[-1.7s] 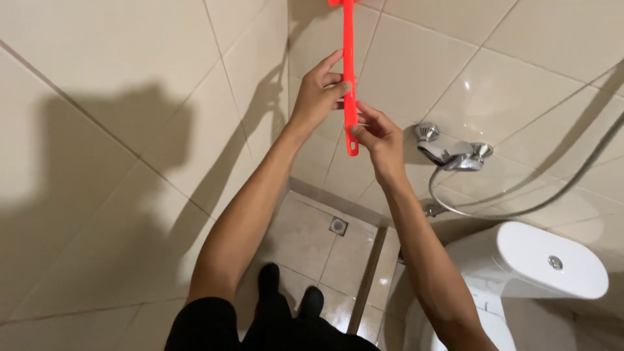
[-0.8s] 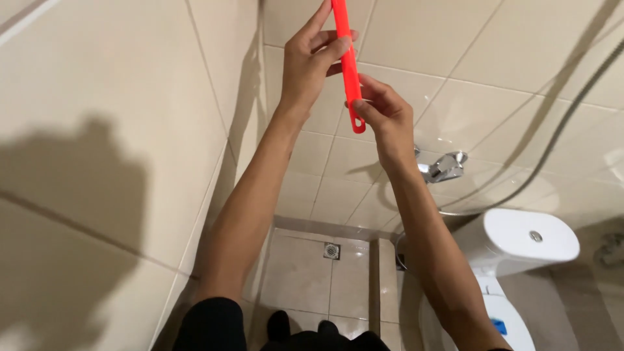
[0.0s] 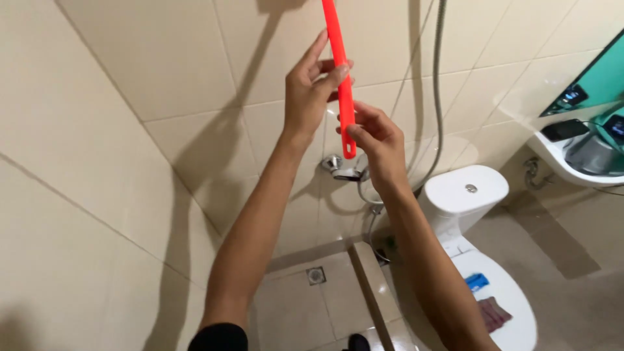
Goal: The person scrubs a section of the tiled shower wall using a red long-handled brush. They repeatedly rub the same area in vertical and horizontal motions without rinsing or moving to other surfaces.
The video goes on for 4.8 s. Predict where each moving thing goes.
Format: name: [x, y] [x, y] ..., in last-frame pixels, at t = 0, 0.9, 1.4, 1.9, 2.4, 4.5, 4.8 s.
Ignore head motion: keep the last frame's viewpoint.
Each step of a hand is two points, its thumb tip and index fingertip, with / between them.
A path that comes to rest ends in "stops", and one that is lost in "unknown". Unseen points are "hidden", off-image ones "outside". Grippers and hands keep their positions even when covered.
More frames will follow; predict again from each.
red long-handled scrub brush: [337, 47] outside outside [398, 3] [387, 24] outside [379, 6]
left hand: [343, 66]/[325, 30] outside outside unknown
right hand: [352, 128]/[352, 103] [408, 7]/outside [398, 25]/outside [405, 26]/outside [393, 57]/[395, 20] [400, 30]/outside [389, 52]/[386, 14]

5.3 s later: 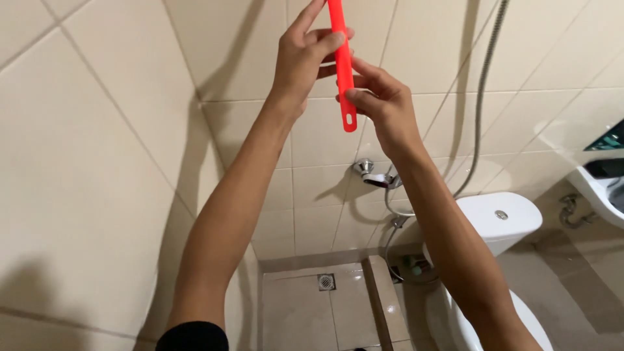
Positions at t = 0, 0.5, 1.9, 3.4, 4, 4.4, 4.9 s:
red long-handled scrub brush: [337, 21] [302, 43] [327, 30] outside [324, 44] [328, 56] [341, 40]
left hand: [337, 35]/outside [305, 63]/[289, 25] [333, 41]/[326, 25] outside [323, 33]/[329, 39] [328, 46]/[333, 52] [340, 26]/[347, 32]
right hand: [351, 91]/[350, 55] [324, 113]/[320, 83] [364, 98]/[362, 77] [348, 46]/[344, 46] [367, 82]/[366, 85] [367, 91]/[366, 93] [369, 82]/[372, 85]

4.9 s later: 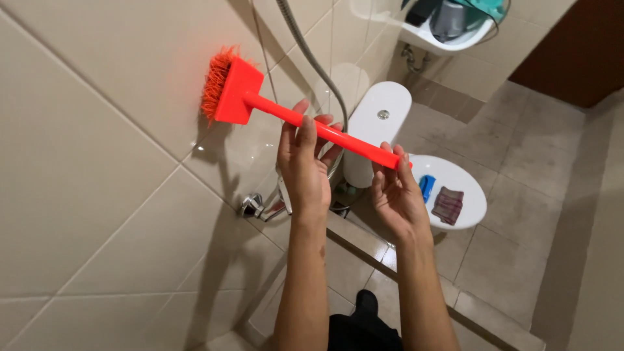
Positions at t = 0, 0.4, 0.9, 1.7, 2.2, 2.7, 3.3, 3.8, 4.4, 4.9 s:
red long-handled scrub brush: [297, 119] [319, 136] [324, 140] [354, 124] [362, 123] [361, 104] [354, 131] [341, 125] [352, 150] [361, 134]
left hand: [305, 120]/[306, 105] [321, 134]/[327, 123] [329, 137]/[333, 127] [363, 121]/[363, 112] [366, 116]/[363, 112] [371, 96]/[370, 90] [351, 123]/[354, 118] [349, 120]/[352, 111] [351, 144]/[355, 139] [367, 131]/[364, 119]
right hand: [406, 158]/[398, 148] [408, 179]/[403, 170] [416, 180]/[408, 171] [443, 159]/[436, 151] [452, 148]/[442, 141] [457, 132]/[450, 123] [438, 152]/[434, 145] [439, 162]/[434, 152] [437, 188]/[435, 177] [466, 166]/[456, 154]

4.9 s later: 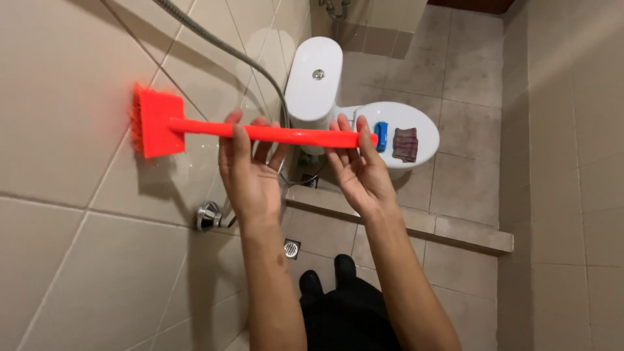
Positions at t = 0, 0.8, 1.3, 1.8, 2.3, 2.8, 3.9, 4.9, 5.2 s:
red long-handled scrub brush: [242, 132] [272, 136] [251, 123] [261, 139] [263, 137] [240, 100] [244, 91] [260, 119] [240, 86]
left hand: [235, 131]/[238, 114] [269, 132]/[269, 120] [259, 123]/[252, 103] [269, 138]/[262, 122] [271, 136]/[262, 120] [258, 97]/[247, 78] [252, 88]/[234, 70] [264, 116]/[250, 103] [248, 86]/[232, 67]
right hand: [368, 131]/[359, 118] [374, 135]/[368, 124] [373, 125]/[363, 112] [365, 142]/[358, 131] [364, 136]/[358, 125] [358, 99]/[348, 89] [353, 98]/[345, 87] [352, 123]/[346, 113] [346, 93]/[337, 82]

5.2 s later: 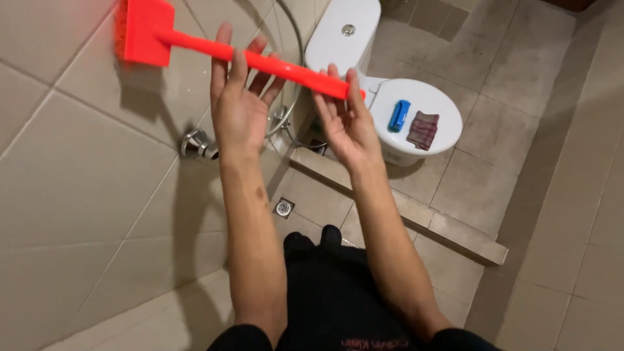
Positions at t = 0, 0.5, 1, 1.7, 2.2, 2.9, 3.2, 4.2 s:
red long-handled scrub brush: [232, 55] [244, 72] [256, 82] [237, 55] [251, 83] [243, 34] [243, 54] [230, 19]
left hand: [236, 59]/[226, 30] [250, 72]/[242, 48] [259, 82]/[251, 60] [253, 61]/[242, 34] [261, 84]/[253, 65] [262, 39]/[251, 13] [254, 53]/[244, 32] [244, 20]/outside
right hand: [357, 85]/[351, 69] [358, 101]/[351, 89] [359, 114]/[353, 102] [357, 96]/[347, 85] [360, 114]/[353, 104] [370, 80]/[363, 67] [359, 88]/[352, 77] [362, 55]/[353, 44]

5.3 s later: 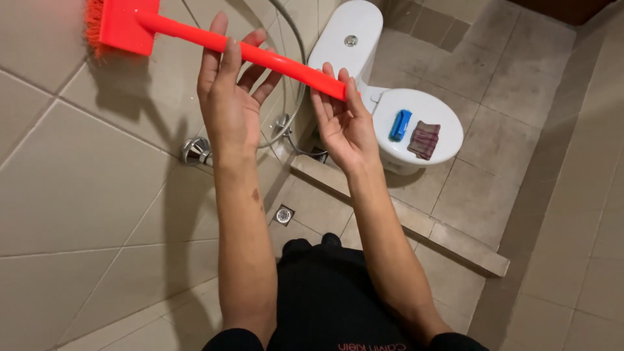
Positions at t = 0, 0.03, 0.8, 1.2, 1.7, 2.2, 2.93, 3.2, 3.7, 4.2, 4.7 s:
red long-handled scrub brush: [213, 41] [213, 42] [235, 77] [218, 48] [234, 77] [224, 55] [231, 72] [224, 69] [193, 45] [217, 75] [177, 35]
left hand: [229, 45]/[221, 17] [230, 47]/[223, 19] [245, 79]/[243, 60] [236, 56]/[230, 26] [243, 78]/[239, 59] [237, 61]/[235, 34] [241, 79]/[240, 54] [235, 74]/[234, 49] [210, 56]/[206, 22] [228, 82]/[229, 57] [196, 68]/[182, 14]
right hand: [354, 83]/[344, 72] [354, 85]/[344, 74] [352, 112]/[344, 102] [356, 93]/[345, 81] [349, 113]/[340, 103] [358, 96]/[348, 82] [354, 111]/[344, 98] [349, 107]/[340, 94] [347, 96]/[334, 82] [342, 121]/[333, 109] [341, 105]/[326, 91]

